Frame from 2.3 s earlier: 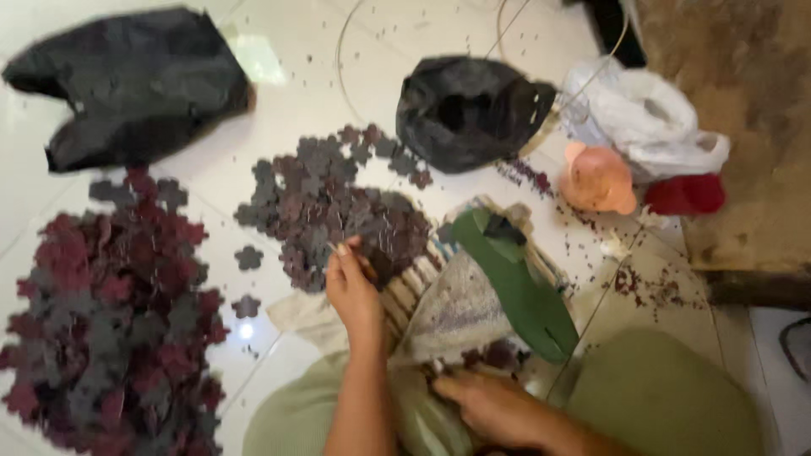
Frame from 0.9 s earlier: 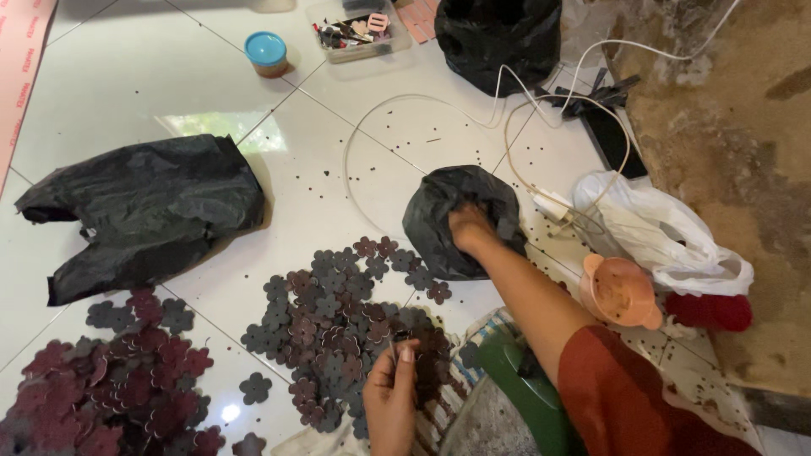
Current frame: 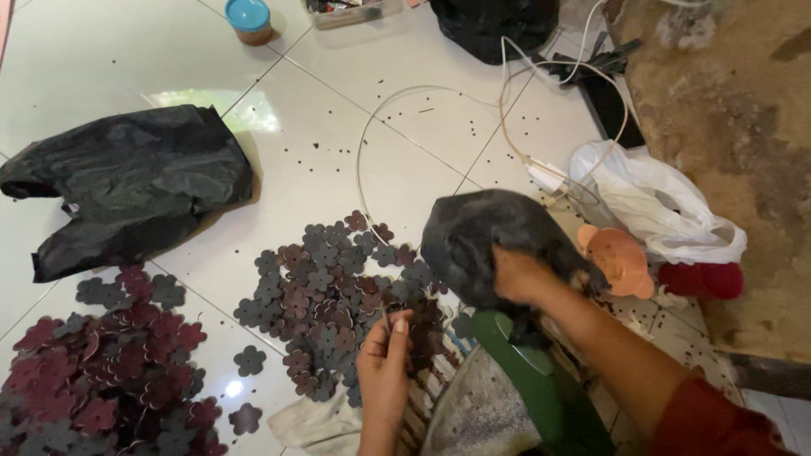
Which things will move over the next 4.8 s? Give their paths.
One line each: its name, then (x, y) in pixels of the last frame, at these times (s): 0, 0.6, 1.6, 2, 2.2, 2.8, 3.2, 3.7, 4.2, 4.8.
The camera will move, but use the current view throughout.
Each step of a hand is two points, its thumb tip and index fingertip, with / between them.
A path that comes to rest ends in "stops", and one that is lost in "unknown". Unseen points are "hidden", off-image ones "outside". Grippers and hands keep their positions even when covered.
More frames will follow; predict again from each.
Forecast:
small black plastic bag: (501, 247) (514, 265) (526, 295) (526, 295) (526, 295) (526, 295) (526, 295) (526, 295) (712, 323) (788, 429)
thin metal hole punch: (387, 322) (388, 315) (431, 354) (414, 335) (406, 330) (423, 322) (448, 348) (440, 350) (430, 354) (425, 368)
handful of dark flower cutouts: hidden hidden (535, 276) (576, 258) (610, 265) outside outside stops
maroon flower cutout: hidden hidden hidden hidden hidden hidden (500, 446) (480, 430) stops
left hand: (401, 324)/(409, 316) (397, 322)/(406, 306) (442, 356)/(441, 362) (427, 338)/(423, 326) (423, 331)/(422, 324) (433, 328)/(439, 308) (452, 343)/(457, 323) (452, 364)/(455, 355) (439, 361)/(446, 347) (434, 371)/(436, 350)
right hand: (483, 265)/(478, 230) (511, 276)/(500, 259) (553, 282)/(543, 258) (567, 262)/(571, 246) (581, 270)/(589, 254) outside outside/(504, 441) (528, 373)/(535, 360) (777, 310)/(805, 293) outside

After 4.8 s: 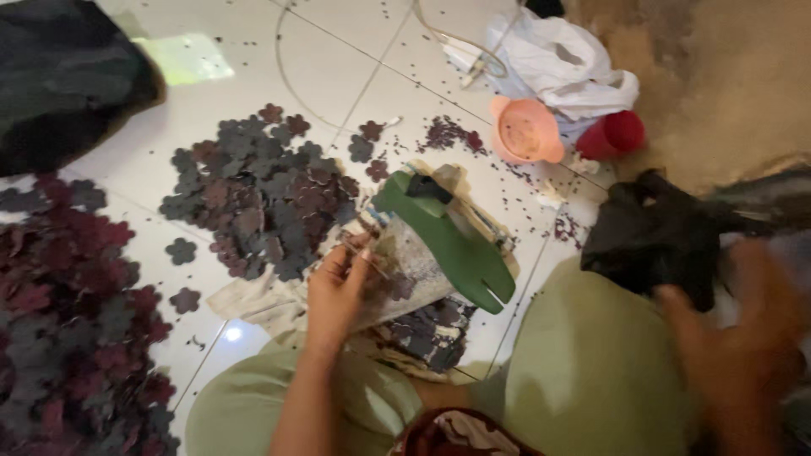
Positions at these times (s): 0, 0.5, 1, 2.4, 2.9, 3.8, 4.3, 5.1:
green shoe last: (446, 238) (431, 221) (430, 224) (557, 263) (464, 289) (454, 311) (420, 240) (405, 218)
thin metal hole punch: (359, 251) (371, 268) (375, 270) hidden hidden hidden (403, 271) (296, 249)
left hand: (366, 252)/(369, 235) (382, 267)/(387, 255) (382, 275)/(388, 267) (413, 282)/(418, 267) (416, 282)/(416, 274) (405, 269)/(405, 264) (405, 287)/(400, 264) (308, 246)/(313, 232)
right hand: (668, 294)/(738, 253) (438, 268)/(468, 208) (438, 273)/(468, 209) (524, 333)/(564, 245) (489, 361)/(514, 287) (499, 366)/(505, 278) (462, 295)/(475, 214) (415, 345)/(405, 333)

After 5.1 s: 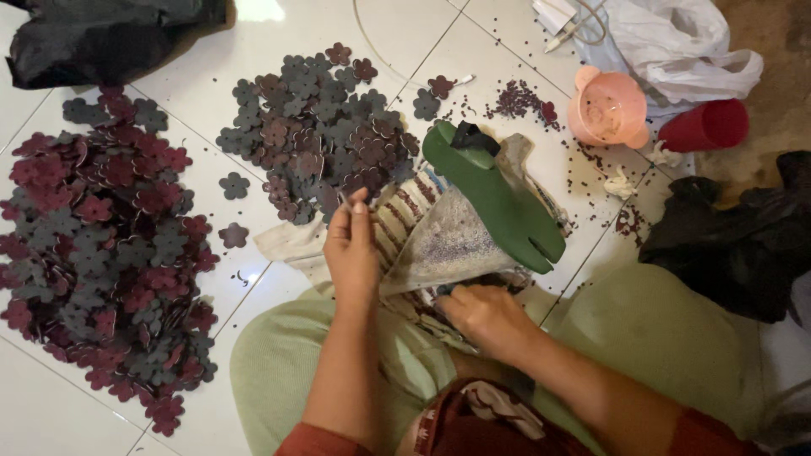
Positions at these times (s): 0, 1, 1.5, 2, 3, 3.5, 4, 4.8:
green shoe last: (494, 195) (494, 195) (494, 195) (486, 181) (513, 271) (502, 273) (511, 282) (524, 294)
thin metal hole punch: (346, 203) (433, 232) (434, 233) (455, 247) hidden hidden hidden hidden
left hand: (359, 201)/(365, 188) (442, 241)/(446, 234) (444, 242)/(449, 237) (460, 258)/(458, 250) (465, 255)/(464, 252) (469, 253)/(467, 247) (477, 252)/(475, 241) (457, 235)/(451, 235)
right hand: (452, 318)/(443, 304) (491, 232)/(490, 217) (508, 220)/(509, 212) (478, 248)/(522, 179) (535, 342)/(573, 262) (525, 337)/(572, 260) (657, 303)/(808, 262) (545, 360)/(570, 271)

